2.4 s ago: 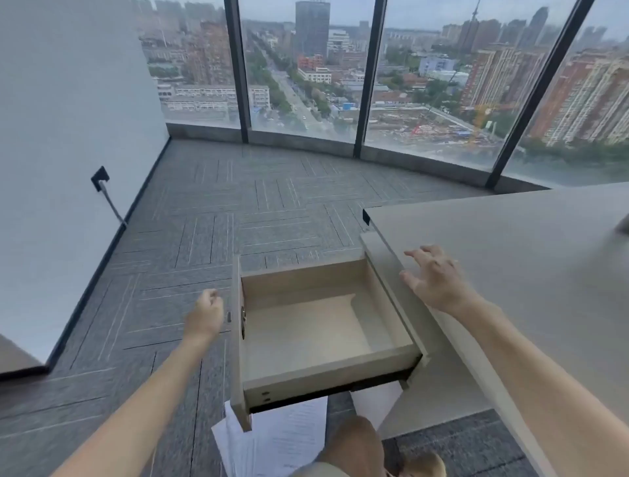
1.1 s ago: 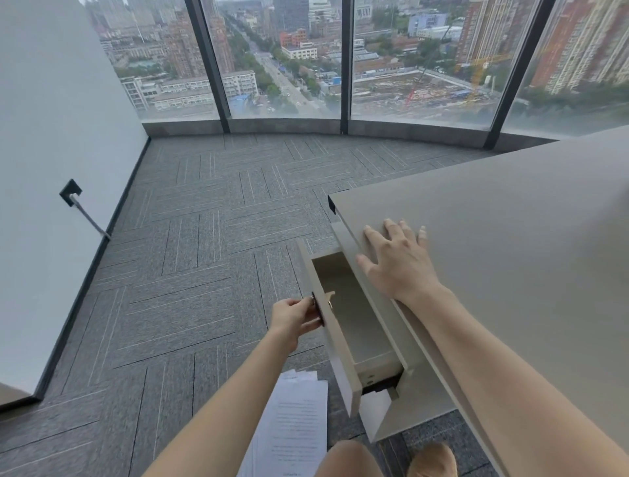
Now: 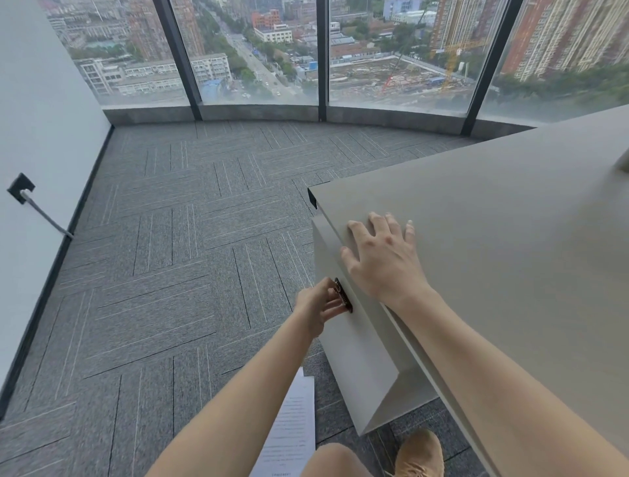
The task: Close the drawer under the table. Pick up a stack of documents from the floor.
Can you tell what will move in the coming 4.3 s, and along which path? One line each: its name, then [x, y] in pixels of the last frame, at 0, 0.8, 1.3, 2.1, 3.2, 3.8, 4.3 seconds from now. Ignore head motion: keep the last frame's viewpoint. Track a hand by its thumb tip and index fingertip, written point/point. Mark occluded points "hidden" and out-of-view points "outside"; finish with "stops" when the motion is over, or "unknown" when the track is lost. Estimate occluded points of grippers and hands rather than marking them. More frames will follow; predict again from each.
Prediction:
stack of white printed documents: [290, 429] [290, 429] [290, 429] [290, 429] [267, 435] [270, 434] [262, 436]
left hand: [339, 290]/[343, 290] [316, 296]/[326, 310] [207, 344]/[208, 350] [177, 379]/[176, 375] [216, 453]/[199, 461] [226, 451]/[206, 463] [223, 449]/[207, 451]
right hand: [344, 247]/[352, 227] [346, 252]/[353, 227] [240, 333]/[251, 293] [229, 348]/[237, 338] [279, 415]/[299, 394] [281, 419]/[302, 397] [274, 428]/[294, 404]

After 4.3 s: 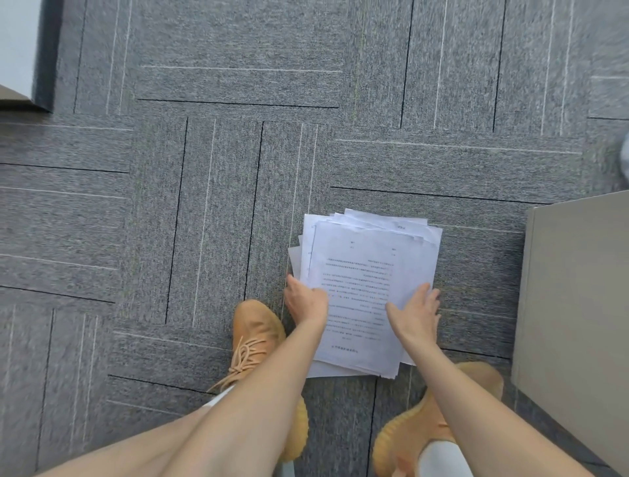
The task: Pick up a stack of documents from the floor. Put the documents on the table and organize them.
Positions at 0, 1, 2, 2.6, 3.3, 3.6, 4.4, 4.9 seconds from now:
left hand: [312, 293]/[291, 279] [319, 296]/[316, 274] unknown
right hand: [390, 304]/[428, 284] [403, 298]/[406, 286] unknown

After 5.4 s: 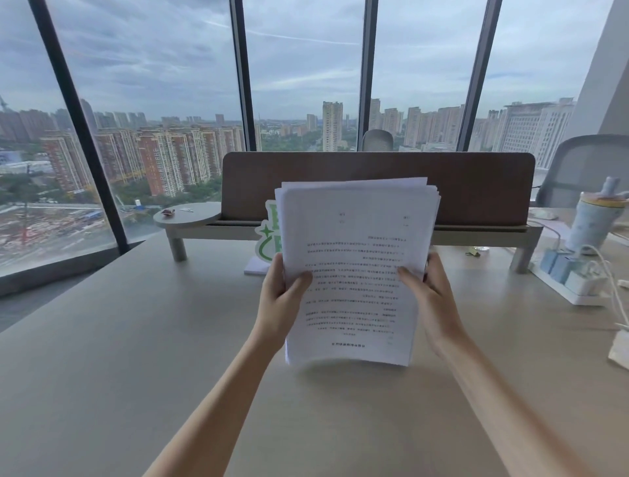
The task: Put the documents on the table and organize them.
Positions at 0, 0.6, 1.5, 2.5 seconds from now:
stack of white printed documents: [354, 272] [350, 275] [251, 278] [158, 297]
left hand: [308, 278]/[308, 256] [305, 296]/[306, 277] [195, 303]/[207, 285] [108, 298]/[119, 295]
right hand: [400, 272]/[401, 259] [394, 284]/[389, 276] [295, 272]/[294, 259] [195, 289]/[192, 286]

